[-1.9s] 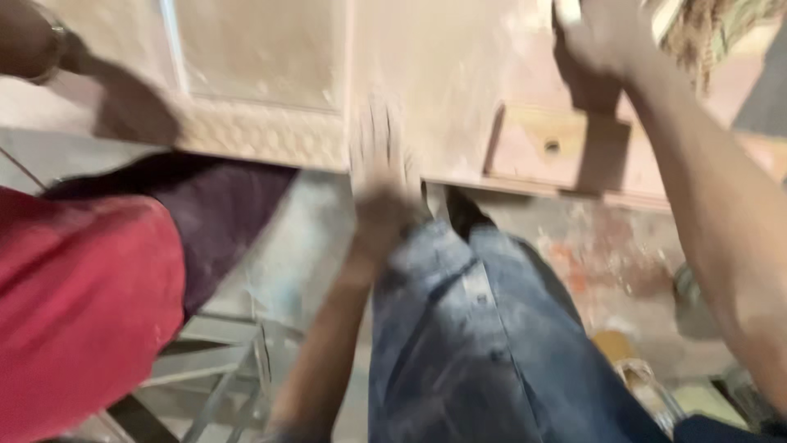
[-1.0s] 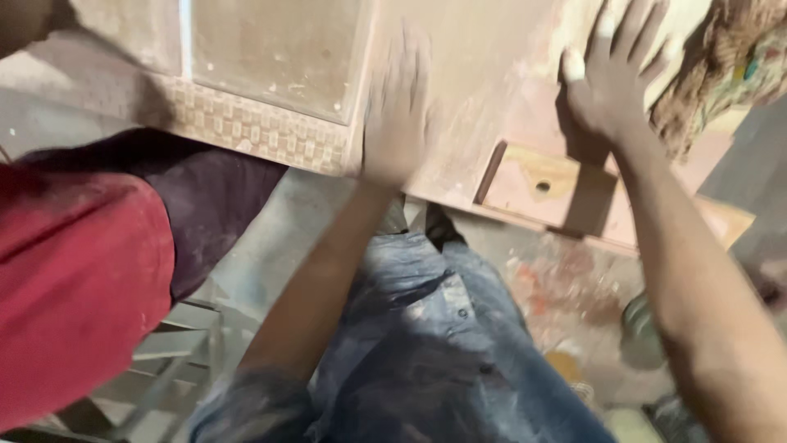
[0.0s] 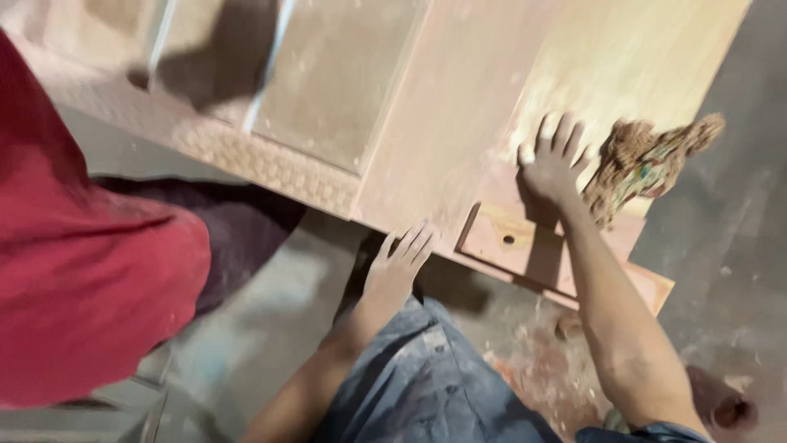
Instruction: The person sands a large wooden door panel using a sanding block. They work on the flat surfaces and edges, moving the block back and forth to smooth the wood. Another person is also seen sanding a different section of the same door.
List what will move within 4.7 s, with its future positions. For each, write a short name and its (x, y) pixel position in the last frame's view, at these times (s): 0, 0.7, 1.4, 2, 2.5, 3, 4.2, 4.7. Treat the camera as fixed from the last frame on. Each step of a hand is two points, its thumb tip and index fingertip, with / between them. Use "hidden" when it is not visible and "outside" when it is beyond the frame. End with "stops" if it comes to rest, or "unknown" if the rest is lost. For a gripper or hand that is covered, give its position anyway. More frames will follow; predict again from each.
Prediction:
small grey sandpaper piece: (421, 234) (419, 202) (482, 14) (410, 142) (409, 207) (400, 217) (577, 266) (606, 111)
left hand: (421, 267)/(432, 230) (439, 239)/(434, 205) (495, 62)/(492, 10) (425, 154)/(431, 117) (413, 224)/(408, 198) (415, 219)/(401, 209) (576, 255)/(567, 240) (580, 132)/(576, 123)
right hand: (523, 146)/(551, 115) (542, 250)/(572, 232) (540, 247)/(572, 230) (559, 236)/(572, 219) (622, 201)/(619, 185) (623, 239)/(652, 219) (684, 260)/(667, 228) (641, 109)/(618, 96)

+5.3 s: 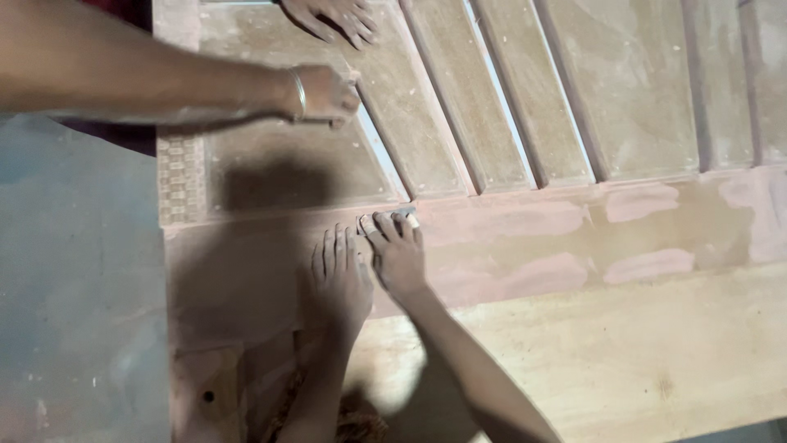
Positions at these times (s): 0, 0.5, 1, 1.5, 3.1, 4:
small grey sandpaper piece: (389, 220) (458, 215) (552, 222) (509, 244) (569, 250) (551, 291)
left hand: (364, 258)/(348, 231) (365, 255)/(352, 229) (352, 253)/(340, 230) (331, 270)/(328, 242) (329, 261)/(327, 234) (328, 277)/(326, 249)
right hand: (391, 247)/(383, 228) (440, 235)/(434, 214) (489, 223)/(503, 199) (433, 259)/(460, 231) (500, 272)/(508, 250) (499, 302)/(518, 290)

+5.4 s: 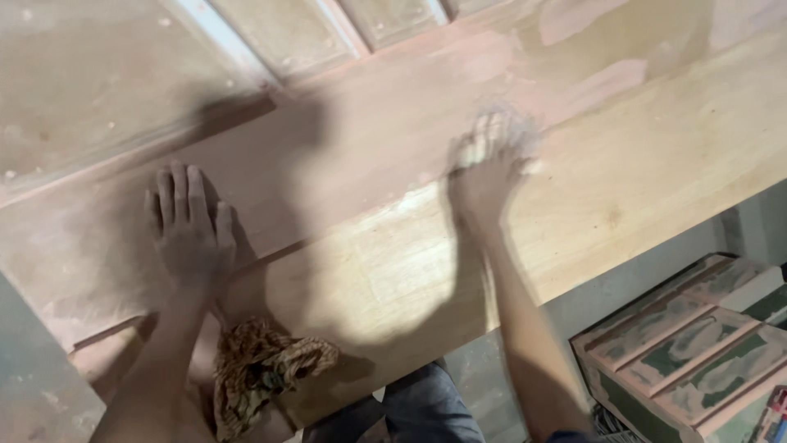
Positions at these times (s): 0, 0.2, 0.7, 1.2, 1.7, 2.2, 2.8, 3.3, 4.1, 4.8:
small grey sandpaper piece: (507, 129) (365, 182) (422, 165) (493, 130) (549, 105) (574, 105) (460, 175) (492, 130) (548, 24) (439, 54)
left hand: (223, 205)/(192, 170) (305, 191)/(293, 156) (389, 141)/(381, 101) (389, 137)/(381, 100) (385, 142)/(380, 105) (384, 142)/(379, 106) (386, 143)/(383, 109) (386, 146)/(380, 111) (387, 141)/(377, 110) (384, 136)/(371, 103)
right hand: (453, 145)/(481, 114) (368, 245)/(350, 211) (440, 194)/(442, 144) (470, 156)/(476, 118) (506, 148)/(522, 115) (549, 140)/(563, 115) (446, 203)/(435, 164) (451, 157)/(475, 113) (496, 81)/(485, 52) (448, 106)/(428, 78)

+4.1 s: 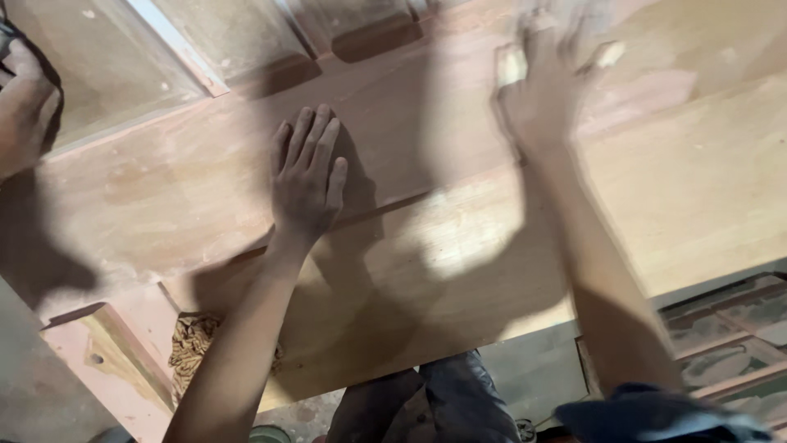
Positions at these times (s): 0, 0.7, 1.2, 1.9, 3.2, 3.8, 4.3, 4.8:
small grey sandpaper piece: (566, 22) (427, 49) (518, 36) (420, 110) (532, 27) outside outside (609, 7)
left hand: (340, 159)/(333, 121) (335, 153)/(326, 114) (336, 156)/(327, 117) (339, 155)/(330, 115) (482, 116)/(479, 56) (480, 97)/(473, 36) (484, 101)/(476, 46) (487, 108)/(484, 47)
right hand: (492, 87)/(486, 49) (433, 111)/(413, 77) (457, 89)/(480, 34) (380, 172)/(392, 120) (479, 89)/(493, 75) outside (636, 5)/outside (561, 44)/outside

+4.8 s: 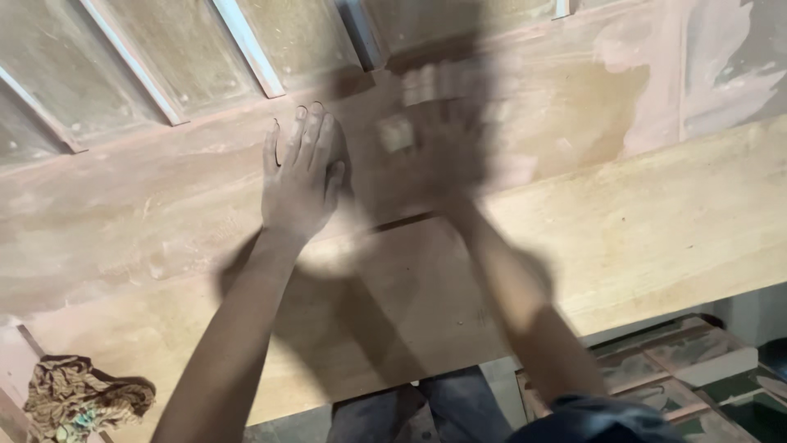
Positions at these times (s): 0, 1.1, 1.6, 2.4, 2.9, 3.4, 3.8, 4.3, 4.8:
small grey sandpaper piece: (449, 81) (504, 61) (546, 47) (490, 73) (510, 87) (529, 101) (544, 112) (562, 143) (520, 186)
left hand: (339, 168)/(326, 114) (318, 164)/(301, 108) (320, 163)/(305, 109) (316, 162)/(312, 118) (317, 157)/(311, 114) (320, 154)/(315, 113) (323, 160)/(323, 117) (327, 169)/(326, 128) (331, 176)/(325, 133)
right hand: (410, 111)/(424, 67) (455, 90)/(475, 45) (494, 74)/(516, 46) (445, 123)/(467, 73) (553, 96)/(558, 89) (523, 124)/(549, 96) (494, 151)/(518, 132) (494, 174)/(517, 172) (466, 194)/(503, 179)

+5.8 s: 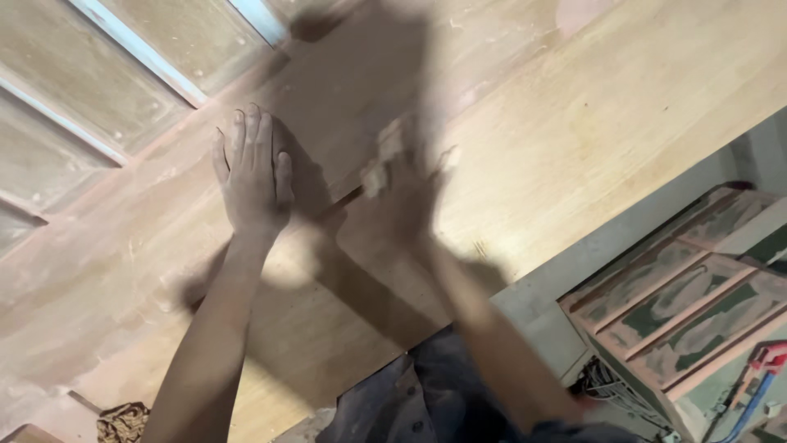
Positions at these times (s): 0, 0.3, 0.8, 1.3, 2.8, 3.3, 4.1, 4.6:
small grey sandpaper piece: (408, 129) (513, 36) (431, 123) (477, 97) outside outside outside outside
left hand: (284, 155)/(265, 114) (282, 163)/(260, 121) (428, 152)/(409, 113) (521, 89)/(485, 63) (693, 9)/(658, 2) outside outside outside
right hand: (360, 166)/(376, 122) (493, 75)/(513, 42) (481, 175)/(454, 151) outside outside outside outside outside

